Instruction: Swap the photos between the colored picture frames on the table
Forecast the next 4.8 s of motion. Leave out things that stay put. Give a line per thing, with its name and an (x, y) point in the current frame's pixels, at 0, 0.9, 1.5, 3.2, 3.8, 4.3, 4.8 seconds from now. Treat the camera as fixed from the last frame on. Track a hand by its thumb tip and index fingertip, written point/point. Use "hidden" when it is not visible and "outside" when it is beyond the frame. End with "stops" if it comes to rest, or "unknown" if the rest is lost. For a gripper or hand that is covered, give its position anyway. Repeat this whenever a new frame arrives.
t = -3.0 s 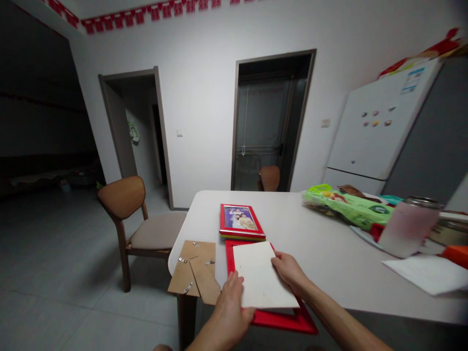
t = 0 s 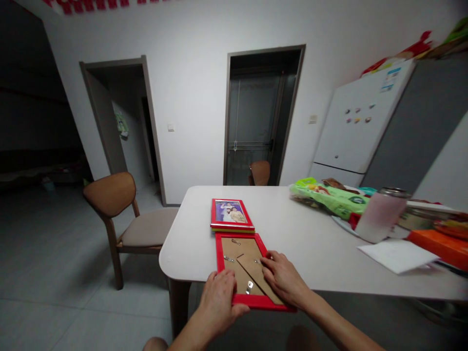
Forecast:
red picture frame: (249, 268) (247, 268) (242, 270) (269, 246) (312, 248) (305, 248) (306, 251)
left hand: (250, 312)/(238, 274) (245, 315)/(236, 279) (244, 319)/(236, 281) (274, 278)/(270, 260) (307, 275)/(294, 248) (303, 273)/(293, 250) (229, 229)/(226, 229)
right hand: (265, 267)/(259, 263) (247, 279)/(236, 272) (229, 263)/(228, 268) (278, 269)/(262, 271) (324, 241)/(318, 240) (322, 242)/(318, 243) (238, 231)/(233, 223)

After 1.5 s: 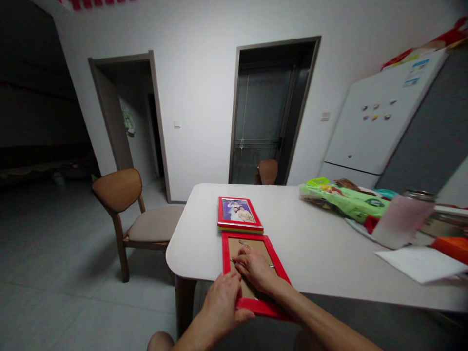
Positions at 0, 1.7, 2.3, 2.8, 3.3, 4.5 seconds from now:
red picture frame: (255, 272) (280, 247) (324, 251) (317, 250) (318, 254) (318, 254)
red picture frame: (238, 213) (238, 213) (238, 213) (238, 213) (238, 209) (249, 275)
left hand: (253, 321)/(245, 281) (289, 282)/(284, 263) (321, 279)/(307, 250) (316, 276)/(305, 252) (237, 228)/(234, 228) (281, 316)/(285, 297)
right hand: (237, 262)/(236, 267) (290, 271)/(273, 273) (339, 244)/(332, 243) (336, 245)/(332, 245) (245, 230)/(241, 222) (273, 268)/(264, 254)

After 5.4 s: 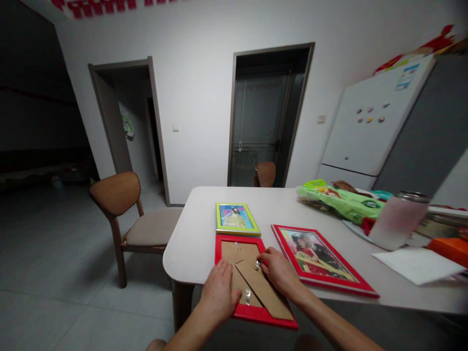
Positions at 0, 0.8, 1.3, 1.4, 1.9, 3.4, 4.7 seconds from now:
brown backing board with stand: (249, 276) (245, 277) (245, 277) (245, 277) (245, 277) (193, 262) (186, 262)
purple wedding photo with beige back: hidden hidden hidden hidden hidden (248, 274) (215, 269)
left hand: (237, 292)/(232, 265) (219, 286)/(220, 258) (219, 285)/(220, 257) (219, 285)/(220, 257) (220, 286)/(220, 258) (180, 256)/(180, 259) (194, 279)/(193, 262)
right hand: (263, 263)/(257, 263) (235, 269)/(228, 266) (242, 282)/(236, 280) (241, 262)/(236, 258) (238, 249)/(235, 245) (269, 268)/(267, 254) (273, 261)/(272, 254)

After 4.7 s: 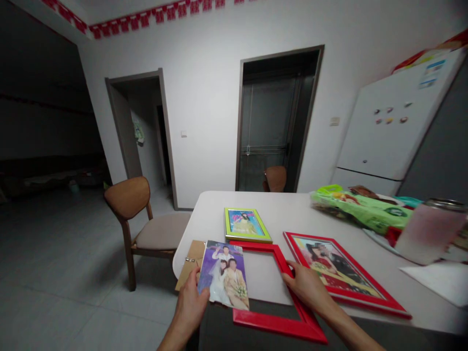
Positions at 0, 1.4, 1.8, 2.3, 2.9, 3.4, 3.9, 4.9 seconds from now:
brown backing board with stand: (193, 265) (193, 265) (193, 265) (193, 265) (193, 265) (205, 265) (260, 280) (266, 279)
purple wedding photo with beige back: (224, 275) (245, 263) (268, 282) (268, 279) (263, 281) (265, 279) hidden hidden
left hand: (204, 285)/(202, 267) (235, 265)/(232, 251) (247, 307)/(239, 274) (258, 330)/(244, 282) (258, 338)/(247, 290) (187, 291)/(193, 269) (254, 318)/(251, 287) (262, 334)/(250, 290)
right hand: (286, 270)/(284, 263) (263, 258)/(256, 250) (280, 266)/(268, 255) unknown

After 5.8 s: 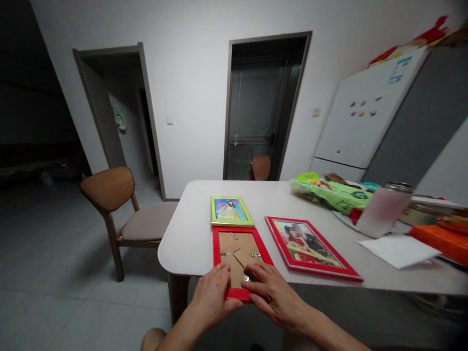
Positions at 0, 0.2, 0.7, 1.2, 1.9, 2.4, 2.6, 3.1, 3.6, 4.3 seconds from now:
red picture frame: (244, 262) (244, 263) (243, 261) (242, 263) (243, 264) (247, 250) (257, 237) (310, 237) (307, 239) (307, 243)
brown backing board with stand: (242, 259) (241, 259) (241, 259) (241, 260) (241, 265) (246, 248) hidden hidden hidden hidden
left hand: (241, 308)/(234, 277) (241, 310)/(233, 275) (240, 309)/(232, 270) (241, 311)/(231, 269) (242, 317)/(231, 272) (254, 288)/(254, 257) (264, 242)/(256, 231) (296, 258)/(296, 244) (256, 245)/(246, 230) (230, 237)/(227, 223)
right hand: (251, 295)/(242, 292) (249, 285)/(239, 281) (224, 251)/(224, 256) (226, 248)/(223, 247) (236, 231)/(236, 234) (273, 243)/(264, 241) (265, 248)/(256, 240) (331, 234)/(326, 228) (283, 226)/(278, 218) unknown

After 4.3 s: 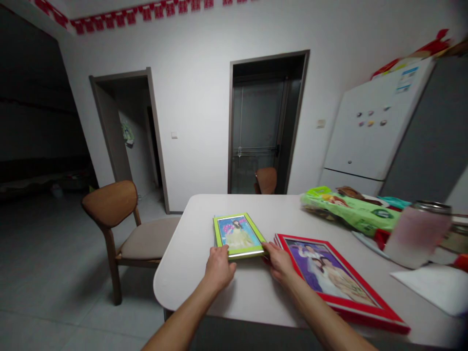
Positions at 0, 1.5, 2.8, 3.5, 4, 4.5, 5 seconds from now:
lime green picture frame: (238, 235) (244, 301) (241, 300) (243, 301) (246, 302) (245, 301) (248, 311)
brown backing board with stand: hidden (242, 295) (240, 298) (240, 298) (240, 298) (243, 298) (235, 288)
left hand: (234, 265)/(231, 247) (215, 296)/(210, 269) (216, 300)/(211, 272) (216, 301)/(211, 272) (216, 301)/(211, 272) (217, 300)/(213, 272) (218, 283)/(217, 275)

